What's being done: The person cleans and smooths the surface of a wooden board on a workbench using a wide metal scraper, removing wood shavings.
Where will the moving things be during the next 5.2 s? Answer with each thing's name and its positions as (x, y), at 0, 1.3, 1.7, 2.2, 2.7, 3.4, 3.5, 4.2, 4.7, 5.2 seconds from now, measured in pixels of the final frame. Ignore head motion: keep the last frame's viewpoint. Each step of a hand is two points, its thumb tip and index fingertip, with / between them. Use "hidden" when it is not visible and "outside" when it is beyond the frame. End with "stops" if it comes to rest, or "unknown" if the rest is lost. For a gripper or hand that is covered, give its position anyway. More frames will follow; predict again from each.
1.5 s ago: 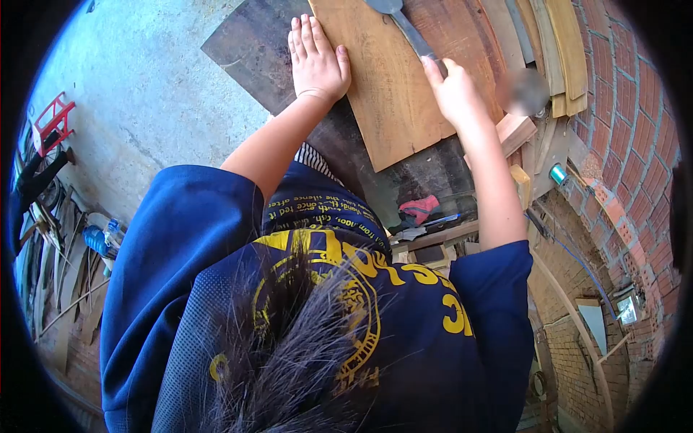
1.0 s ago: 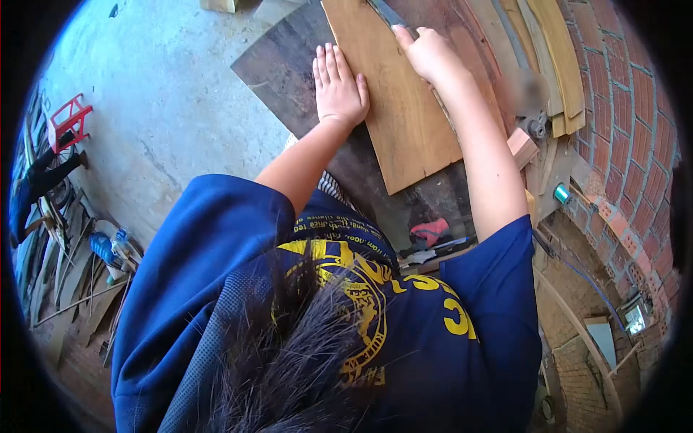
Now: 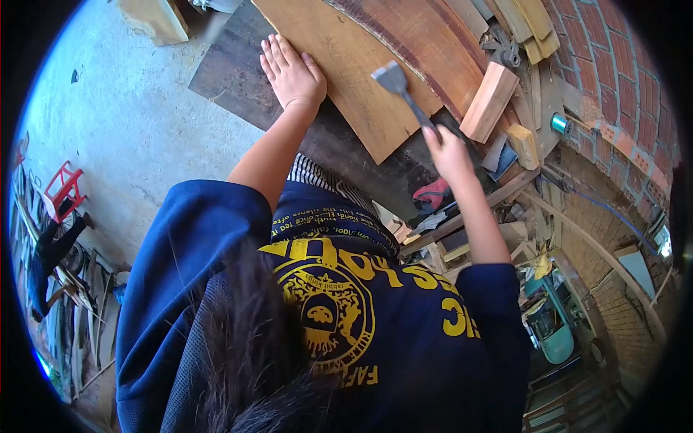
wide metal scraper: (410, 102) (443, 209) (417, 145) (474, 224) (479, 145) (426, 152) (420, 141) (391, 186) (385, 182) (393, 175)
tapered light-brown wooden board: (352, 65) (352, 65) (349, 68) (348, 121) (369, 85) (339, 87) (344, 86) (354, 77) stops
right hand: (425, 130)/(434, 131) (413, 232)/(407, 229) (385, 165)/(397, 158) (421, 231)/(437, 214) (447, 157)/(456, 149) (392, 175)/(404, 165) (385, 167)/(408, 152) (382, 214)/(388, 213) (380, 207)/(385, 212) (384, 201)/(388, 212)

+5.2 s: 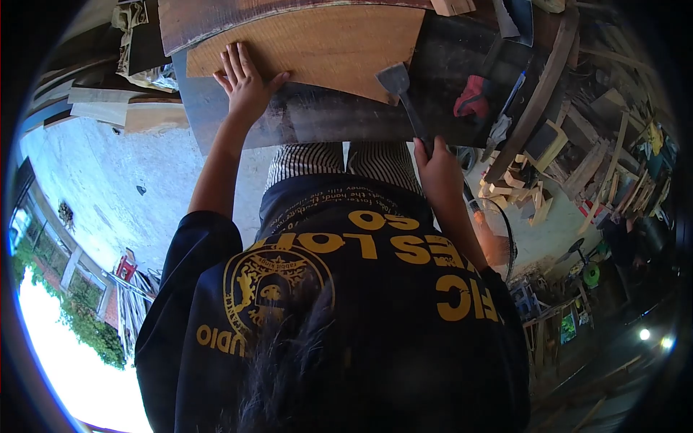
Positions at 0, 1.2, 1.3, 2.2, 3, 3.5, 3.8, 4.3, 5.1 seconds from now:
wide metal scraper: (409, 108) (407, 97) (407, 98) (394, 66) (403, 93) (429, 104) (427, 96) (431, 89) (436, 97)
left hand: (288, 73)/(238, 43) (315, 60)/(235, 40) unknown
right hand: (415, 141)/(431, 148) (416, 151)/(421, 121) (416, 153)/(422, 125) (404, 116)/(407, 87) (417, 148)/(420, 119) (437, 157)/(443, 131) (432, 144)/(439, 118) (441, 137)/(444, 112) (452, 143)/(452, 118)

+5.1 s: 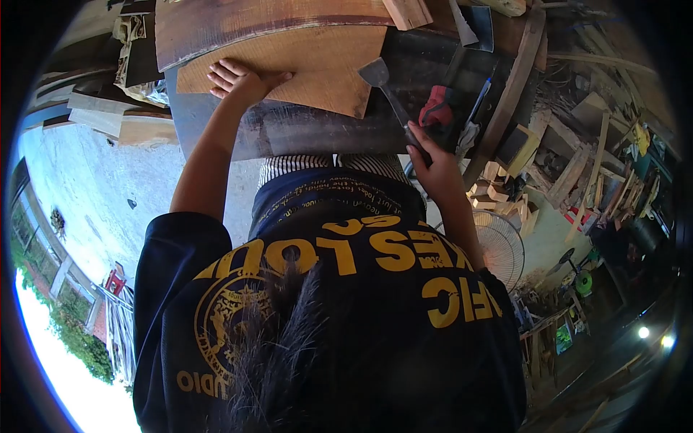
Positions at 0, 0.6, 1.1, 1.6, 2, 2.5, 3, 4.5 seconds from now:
wide metal scraper: (395, 106) (397, 102) (385, 88) (451, 76) (443, 67) (441, 64) stops
right hand: (412, 148)/(412, 125) (419, 139)/(416, 119) (405, 124)/(404, 103) (448, 120)/(458, 103) (448, 111)/(455, 94) (447, 109)/(453, 92) (437, 103)/(446, 86) (440, 106)/(447, 88)

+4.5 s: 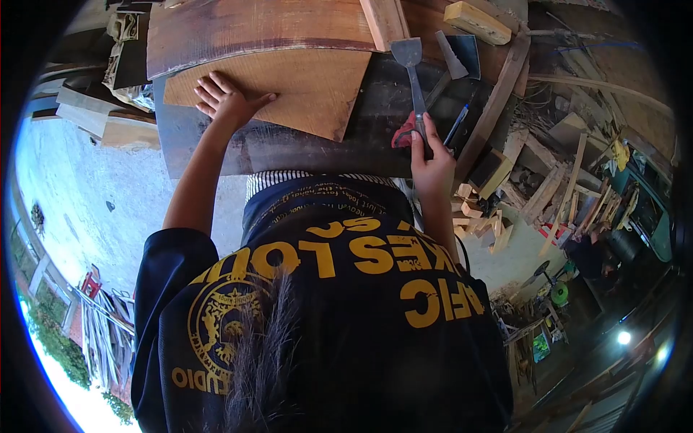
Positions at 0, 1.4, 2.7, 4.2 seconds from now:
wide metal scraper: (416, 91) (386, 117) (401, 149) (354, 155)
right hand: (416, 134)/(425, 117) (395, 154)/(401, 134) (399, 184)/(409, 166) (358, 198)/(366, 175)

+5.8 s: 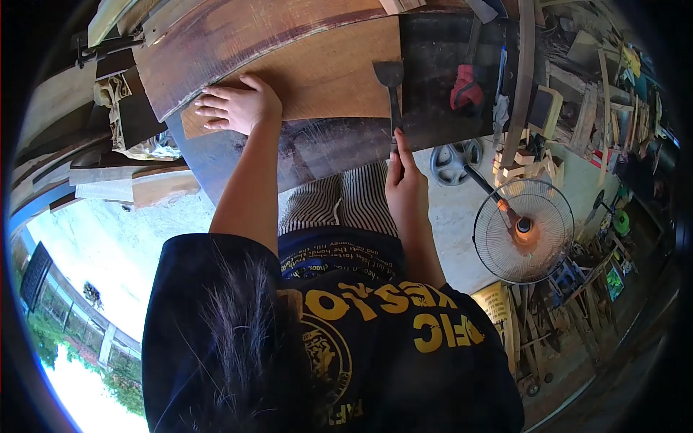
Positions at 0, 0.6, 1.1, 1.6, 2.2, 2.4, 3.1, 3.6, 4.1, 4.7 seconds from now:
wide metal scraper: (394, 106) (402, 140) (397, 123) (398, 122) (401, 130) (396, 81) (396, 128) (392, 95) (415, 68) (339, 55)
right hand: (392, 155)/(399, 130) (402, 185)/(407, 165) (395, 168)/(400, 148) (395, 164)/(401, 144) (399, 172)/(406, 148) (396, 123)/(402, 96) (401, 166)/(403, 141) (405, 144)/(403, 114) (448, 103)/(436, 79) (390, 66)/(365, 51)

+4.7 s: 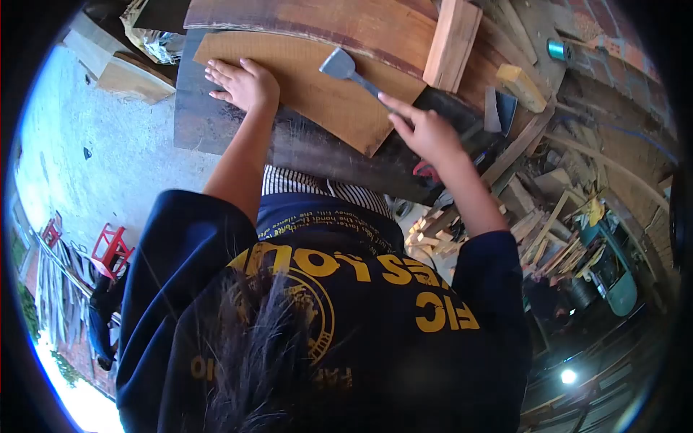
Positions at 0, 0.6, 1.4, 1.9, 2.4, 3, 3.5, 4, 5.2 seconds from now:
wide metal scraper: (367, 86) (320, 94) (332, 115) (284, 88) (359, 146) (346, 152) (342, 155) (358, 154) (283, 95)
left hand: (242, 57)/(209, 60) (233, 78)/(210, 65) (226, 123)/(214, 100) (215, 134)/(177, 115) (228, 229)/(232, 220) (222, 281)/(234, 266) (234, 239)/(237, 237) (207, 76)/(185, 76) (92, 404)/(99, 425)
right hand: (396, 121)/(388, 97) (344, 129)/(336, 107) (357, 150)/(349, 127) (308, 122)/(301, 98) (371, 186)/(371, 161) (351, 193)/(356, 168) (346, 193)/(352, 167) (370, 193)/(373, 169) (306, 123)/(299, 96)

